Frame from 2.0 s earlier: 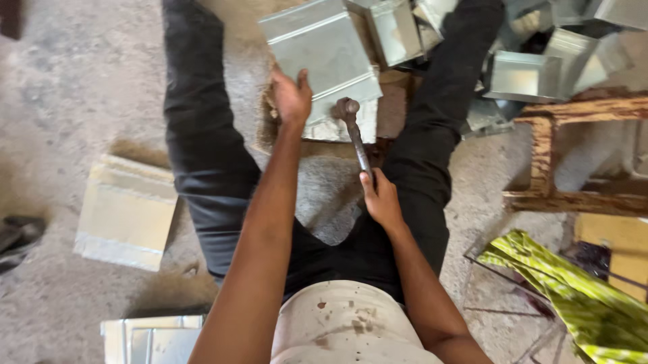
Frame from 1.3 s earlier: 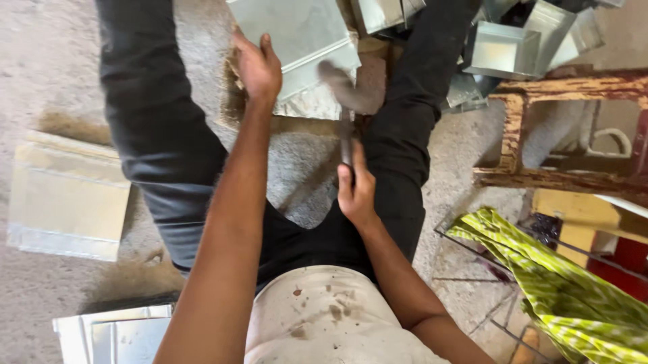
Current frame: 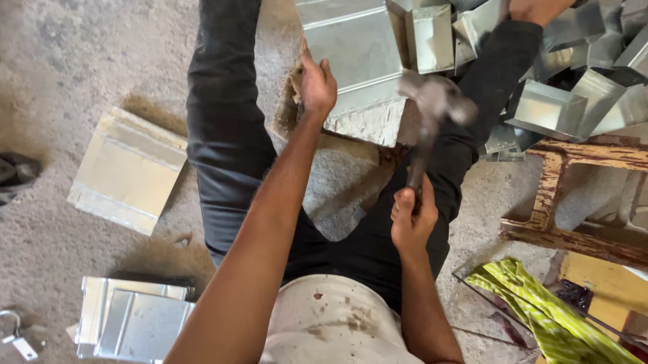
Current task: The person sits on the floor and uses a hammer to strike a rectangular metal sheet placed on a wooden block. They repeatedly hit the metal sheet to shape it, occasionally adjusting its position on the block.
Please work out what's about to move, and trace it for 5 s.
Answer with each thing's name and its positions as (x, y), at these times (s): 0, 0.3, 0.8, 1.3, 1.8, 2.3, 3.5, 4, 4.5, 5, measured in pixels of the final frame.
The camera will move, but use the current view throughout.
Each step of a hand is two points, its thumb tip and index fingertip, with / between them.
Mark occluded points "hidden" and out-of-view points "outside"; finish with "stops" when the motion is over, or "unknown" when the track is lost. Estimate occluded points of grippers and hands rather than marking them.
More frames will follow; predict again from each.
ball-peen hammer: (426, 140) (380, 148) (395, 153) (413, 156) (396, 146) (416, 116) (405, 115) (432, 109) (478, 108) (450, 115)
grooved rectangular metal sheet: (350, 53) (343, 54) outside (335, 105) (334, 110) (323, 112) (320, 106) (318, 98) (318, 96) (317, 91)
left hand: (325, 64)/(308, 50) (320, 68)/(306, 61) (306, 62)/(301, 25) (320, 150)/(339, 137) (303, 105)/(269, 83) (299, 108)/(262, 72) (295, 99)/(257, 67) (291, 96)/(253, 68) (291, 94)/(251, 67) (289, 91)/(248, 65)
right hand: (406, 191)/(410, 173) (382, 180)/(388, 169) (399, 180)/(385, 176) (402, 178)/(394, 177) (385, 182)/(392, 170) (416, 131)/(407, 127) (407, 126)/(403, 132) (420, 137)/(410, 142) (447, 143)/(431, 151) (424, 144)/(418, 148)

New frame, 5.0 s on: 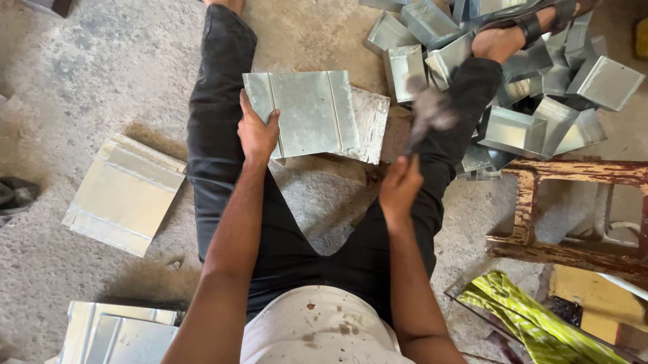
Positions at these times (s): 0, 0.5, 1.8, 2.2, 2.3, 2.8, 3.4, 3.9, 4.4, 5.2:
ball-peen hammer: (420, 131) (422, 143) (367, 169) (373, 168) (564, 193) (372, 173) (367, 163) (602, 297) (541, 133) (598, 243)
grooved rectangular metal sheet: (302, 113) (302, 116) (312, 102) (316, 100) (317, 97) (313, 103) (318, 96) (317, 96) (313, 102) (311, 107)
left hand: (277, 113)/(239, 90) (277, 115)/(240, 93) (294, 106)/(259, 82) (297, 102)/(264, 81) (297, 103)/(266, 81) (295, 101)/(263, 80) (298, 100)/(266, 80) (295, 100)/(265, 84) (293, 103)/(265, 87) (291, 106)/(265, 93)
right hand: (399, 158)/(394, 163) (403, 165)/(395, 175) (364, 196)/(359, 204) (379, 196)/(369, 209) (499, 245)/(468, 223) (377, 196)/(371, 209) (377, 194)/(372, 199) (542, 279)/(510, 229) (482, 209)/(457, 200) (540, 240)/(504, 207)

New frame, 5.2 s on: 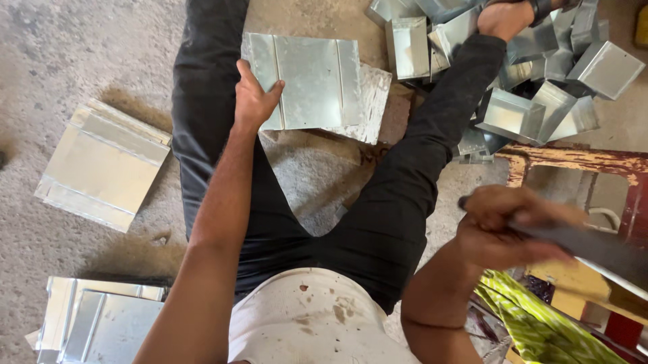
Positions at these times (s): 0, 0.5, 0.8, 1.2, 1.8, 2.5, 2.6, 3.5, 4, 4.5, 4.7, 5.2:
ball-peen hammer: (597, 248) (423, 110) (589, 277) (469, 109) (390, 122) (393, 123) (475, 98) (591, 258) (534, 115) (365, 130) (537, 123) (381, 119)
grooved rectangular metal sheet: (304, 83) (306, 83) (305, 83) (307, 91) (307, 93) (310, 97) (313, 97) (313, 109) (315, 111) (313, 112) (314, 112) (316, 118)
left hand: (282, 81)/(254, 64) (286, 80)/(254, 65) (284, 80)/(253, 65) (285, 86)/(254, 70) (285, 85)/(253, 67) (288, 87)/(256, 67) (290, 91)/(258, 71) (288, 102)/(257, 85) (290, 104)/(260, 88) (289, 101)/(258, 83) (289, 105)/(259, 90) (289, 104)/(256, 83)
right hand: (540, 242)/(505, 206) (420, 170)/(405, 171) (514, 246)/(498, 208) (443, 181)/(428, 179) (389, 164)/(379, 171) (390, 165)/(382, 170) (449, 168)/(433, 166) (532, 245)/(521, 203) (472, 192)/(458, 181) (372, 167)/(366, 174) (478, 189)/(452, 176) (382, 158)/(376, 167)

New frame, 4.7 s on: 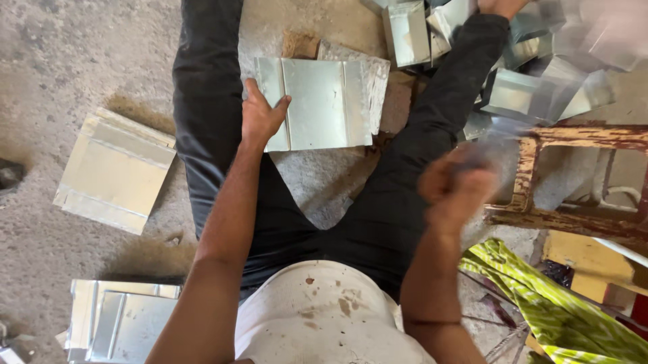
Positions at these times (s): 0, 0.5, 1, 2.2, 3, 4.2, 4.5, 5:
ball-peen hammer: (537, 101) (378, 106) (429, 117) (605, 204) (441, 95) (506, 122) (370, 130) (407, 134)
grooved rectangular metal sheet: (314, 104) (316, 110) (317, 103) (317, 105) (320, 103) (311, 75) (316, 73) (323, 57)
left hand: (288, 99)/(258, 85) (289, 97)/(254, 78) (290, 97)/(259, 83) (291, 100)/(259, 83) (294, 98)/(263, 85) (287, 69)/(255, 55) (288, 65)/(252, 51) (310, 101)/(284, 93)
right hand: (477, 174)/(451, 161) (382, 147)/(377, 156) (404, 150)/(400, 147) (576, 218)/(550, 169) (403, 140)/(397, 134) (438, 175)/(425, 172) (374, 168)/(371, 171) (398, 167)/(388, 172)

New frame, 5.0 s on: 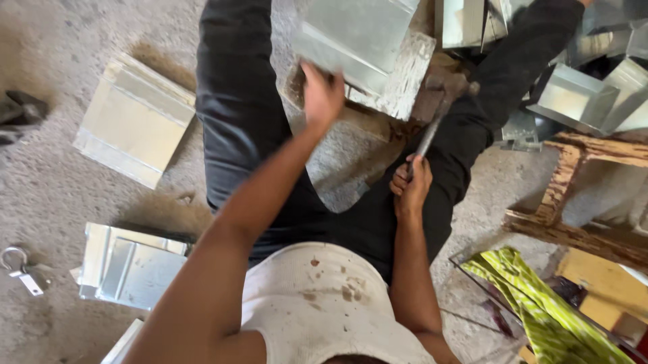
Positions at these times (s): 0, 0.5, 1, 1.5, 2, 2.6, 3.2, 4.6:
ball-peen hammer: (434, 123) (419, 119) (425, 139) (397, 134) (377, 109) (420, 115) (381, 114) (420, 142)
grooved rectangular metal sheet: (356, 30) (344, 20) (374, 43) (375, 32) (376, 28) (374, 33) (366, 23) (371, 77)
left hand: (336, 77)/(310, 66) (329, 56)/(290, 40) (367, 41)/(323, 28) (353, 37)/(332, 25) (351, 34)/(333, 17) (349, 33)/(333, 23) (340, 36)/(326, 24) (366, 128)/(337, 104)
right hand: (420, 157)/(409, 161) (406, 152)/(400, 155) (403, 157)/(402, 147) (399, 154)/(383, 154) (381, 136)/(376, 140) (410, 140)/(395, 145) (392, 133)/(385, 139) (410, 144)/(407, 151)

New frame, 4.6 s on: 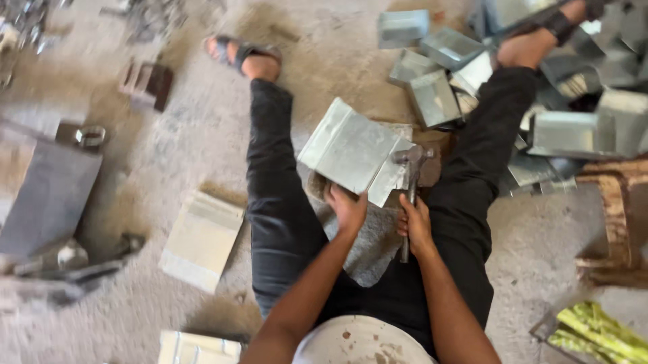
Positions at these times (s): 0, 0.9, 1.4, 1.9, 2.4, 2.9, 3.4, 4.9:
ball-peen hammer: (411, 192) (367, 181) (382, 174) (380, 170) (455, 259) (627, 250) (441, 135) (590, 192)
grooved rectangular metal sheet: (354, 152) (344, 154) (315, 126) (321, 124) (325, 125) stops
left hand: (365, 193)/(334, 181) (313, 162)/(302, 153) (290, 139)/(279, 129) (295, 134)/(284, 123) (298, 134)/(284, 124) (297, 134)/(283, 121) (299, 136)/(281, 125) (298, 139)/(285, 130)
right hand: (402, 197)/(404, 203) (373, 203)/(373, 213) (376, 197)/(378, 206) (368, 220)/(381, 214) (420, 214)/(411, 208) (585, 263)/(540, 210) (443, 200)/(428, 199) (537, 216)/(499, 188)

